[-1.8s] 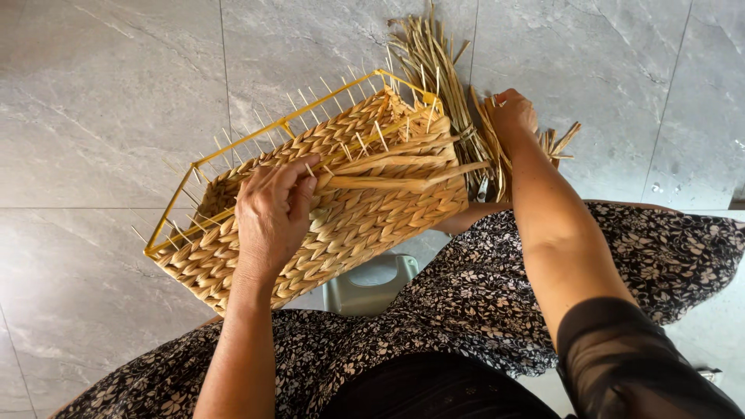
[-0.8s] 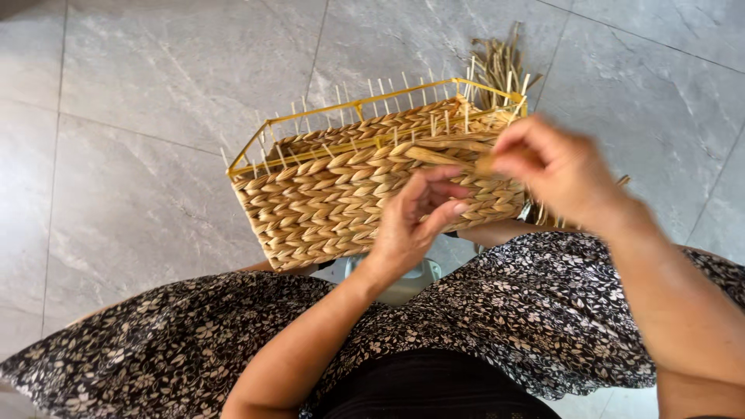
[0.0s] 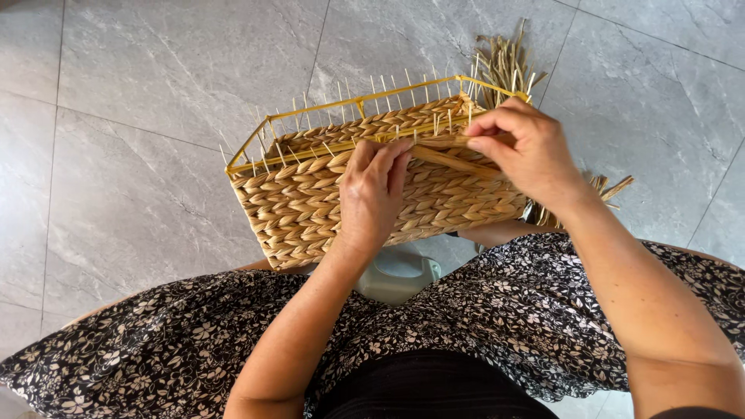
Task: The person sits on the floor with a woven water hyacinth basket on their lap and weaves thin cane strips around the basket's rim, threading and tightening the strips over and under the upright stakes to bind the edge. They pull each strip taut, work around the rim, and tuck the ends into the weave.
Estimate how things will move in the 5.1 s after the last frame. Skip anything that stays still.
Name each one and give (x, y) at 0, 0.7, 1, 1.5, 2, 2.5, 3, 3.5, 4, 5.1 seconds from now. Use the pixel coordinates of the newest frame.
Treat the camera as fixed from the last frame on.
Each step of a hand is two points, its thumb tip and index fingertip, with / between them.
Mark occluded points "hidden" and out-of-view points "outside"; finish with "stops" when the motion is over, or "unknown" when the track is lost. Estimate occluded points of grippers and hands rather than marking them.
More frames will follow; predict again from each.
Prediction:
long dried water hyacinth strip: (468, 142) (481, 146) (498, 155) (475, 149) (494, 85) (490, 120) (493, 147) (501, 134) (538, 124) (522, 121)
left hand: (405, 156)/(403, 143) (410, 166)/(411, 160) (416, 161)/(413, 160) (423, 146)/(425, 129) (418, 140)/(417, 133) (432, 135)/(434, 131) (442, 132)/(446, 127) (429, 139)/(421, 117) (425, 133)/(432, 114) (439, 139)/(437, 129)
right hand: (468, 143)/(469, 136) (433, 149)/(429, 132) (421, 150)/(430, 142) (464, 170)/(471, 160) (455, 144)/(443, 122) (476, 142)/(480, 117) (516, 158)/(532, 151) (512, 161)/(536, 129) (479, 160)/(477, 141) (463, 144)/(457, 118)

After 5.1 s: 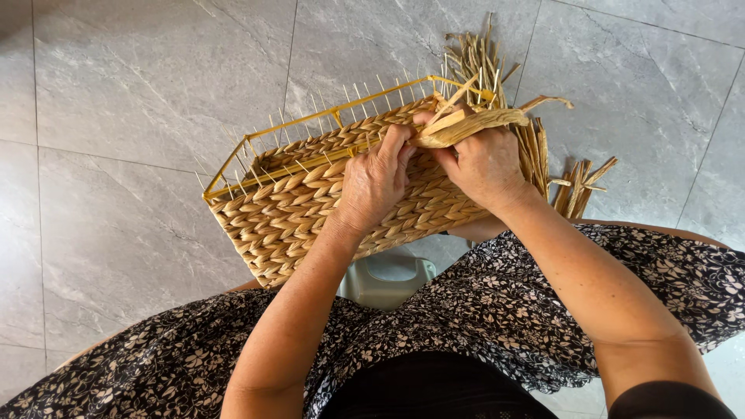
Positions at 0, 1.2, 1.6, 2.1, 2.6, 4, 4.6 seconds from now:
long dried water hyacinth strip: (489, 120) (474, 139) (482, 132) (493, 131) (518, 158) (488, 127) (518, 125)
left hand: (410, 146)/(406, 136) (420, 130)/(426, 121) (424, 139)/(417, 127) (447, 141)/(437, 134) (423, 134)/(420, 119) (435, 140)/(432, 114) (452, 144)/(454, 138)
right hand: (434, 147)/(426, 122) (472, 139)/(478, 137) (471, 175)/(484, 148) (484, 131)/(483, 121) (458, 133)/(440, 120) (510, 123)/(528, 109) (479, 143)/(485, 138)

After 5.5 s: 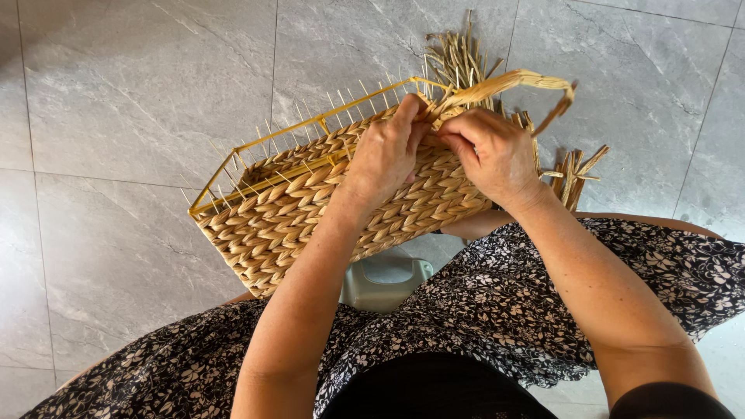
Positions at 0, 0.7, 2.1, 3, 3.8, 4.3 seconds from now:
long dried water hyacinth strip: (506, 81) (498, 143) (489, 122) (556, 84) (496, 117) (506, 112)
left hand: (422, 125)/(417, 117) (428, 135)/(436, 123) (435, 129)/(434, 119) (441, 111)/(445, 106) (450, 120)/(440, 100) (450, 120)/(445, 117)
right hand: (442, 135)/(449, 128) (449, 150)/(439, 113) (476, 159)/(484, 151) (460, 130)/(461, 121) (491, 115)/(505, 107) (465, 152)/(473, 139)

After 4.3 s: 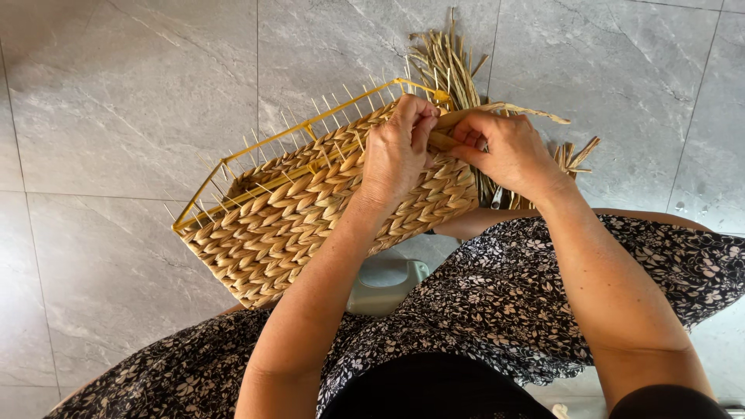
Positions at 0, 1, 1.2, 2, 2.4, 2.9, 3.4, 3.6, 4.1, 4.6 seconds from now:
long dried water hyacinth strip: (489, 109) (460, 59) (440, 35) (402, 50) (404, 66) (414, 44) (397, 43) (435, 36) (406, 189) (379, 185)
left hand: (433, 120)/(428, 117) (441, 115)/(429, 122) (443, 121)/(436, 120) (458, 125)/(446, 117) (453, 140)/(448, 108) (450, 119)/(437, 122) (438, 125)/(414, 100) (435, 123)/(418, 104) (430, 128)/(419, 102) (379, 83)/(377, 54)
right hand: (452, 151)/(459, 137) (469, 151)/(468, 141) (479, 123)/(472, 113) (457, 96)/(462, 89) (454, 100)/(459, 88) (448, 105)/(452, 92) (459, 90)/(460, 79) (464, 86)/(457, 83) (464, 85)/(458, 78) (455, 103)/(445, 90)

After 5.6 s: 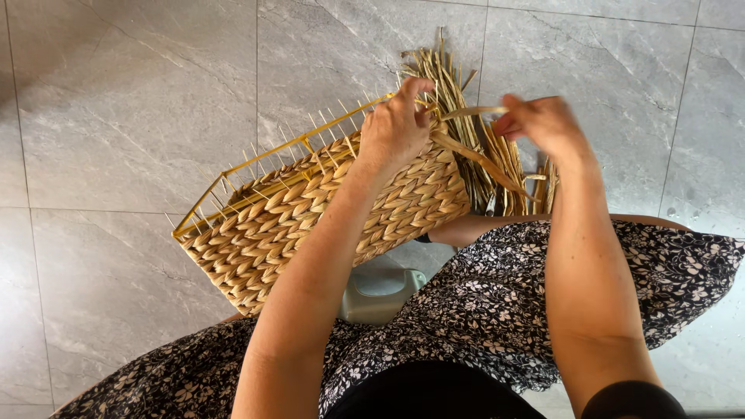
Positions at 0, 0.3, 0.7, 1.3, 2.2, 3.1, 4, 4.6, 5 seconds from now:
woven water hyacinth basket with yellow wire frame: (324, 207) (324, 208) (325, 205) (291, 205) (364, 241) (325, 277) (329, 272) (327, 275) (331, 269)
long dried water hyacinth strip: (477, 112) (489, 114) (490, 114) (420, 102) (345, 262) (437, 328) (396, 274) (348, 222) (369, 199)
left hand: (415, 115)/(427, 86) (418, 113)/(428, 90) (449, 115)/(433, 97) (373, 108)/(367, 83) (252, 303)/(241, 286) (240, 310)/(230, 291) (250, 290)/(257, 281) (277, 285)/(262, 285) (266, 286)/(257, 283)
right hand: (496, 96)/(492, 118) (469, 128)/(464, 121) (446, 107)/(442, 99) (531, 65)/(524, 60) (472, 222)/(481, 202) (307, 286)/(279, 251) (345, 286)/(350, 263) (323, 297)/(306, 284) (318, 282)/(303, 277)

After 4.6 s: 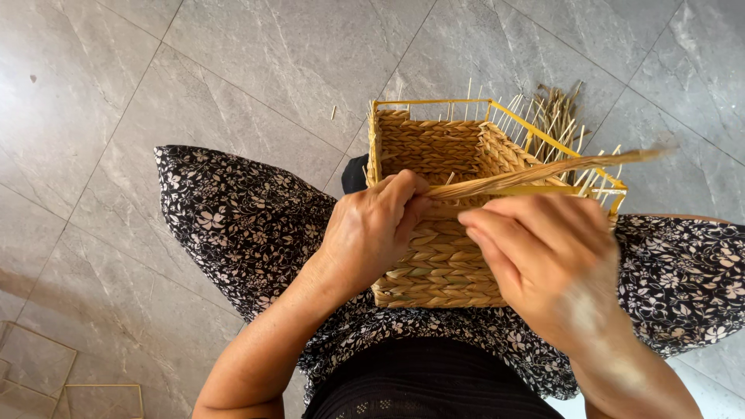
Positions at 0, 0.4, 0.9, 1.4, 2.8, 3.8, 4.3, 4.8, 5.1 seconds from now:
long dried water hyacinth strip: (536, 172) (563, 163) (580, 211) (575, 208) (575, 227) (572, 219) (569, 222) (540, 202) (541, 197)
left hand: (426, 199)/(417, 192) (421, 194)/(415, 188) (448, 216)/(446, 207) (436, 210)/(429, 179) (450, 233)/(441, 220) (491, 198)/(497, 160) (461, 176)/(462, 166) (418, 177)/(413, 172) (420, 189)/(418, 182)
right hand: (473, 225)/(471, 205) (447, 218)/(445, 206) (495, 217)/(517, 209) (484, 250)/(503, 233) (451, 191)/(436, 197) (516, 170)/(487, 174) (535, 150)/(515, 143) (478, 217)/(489, 199) (477, 184)/(481, 160)

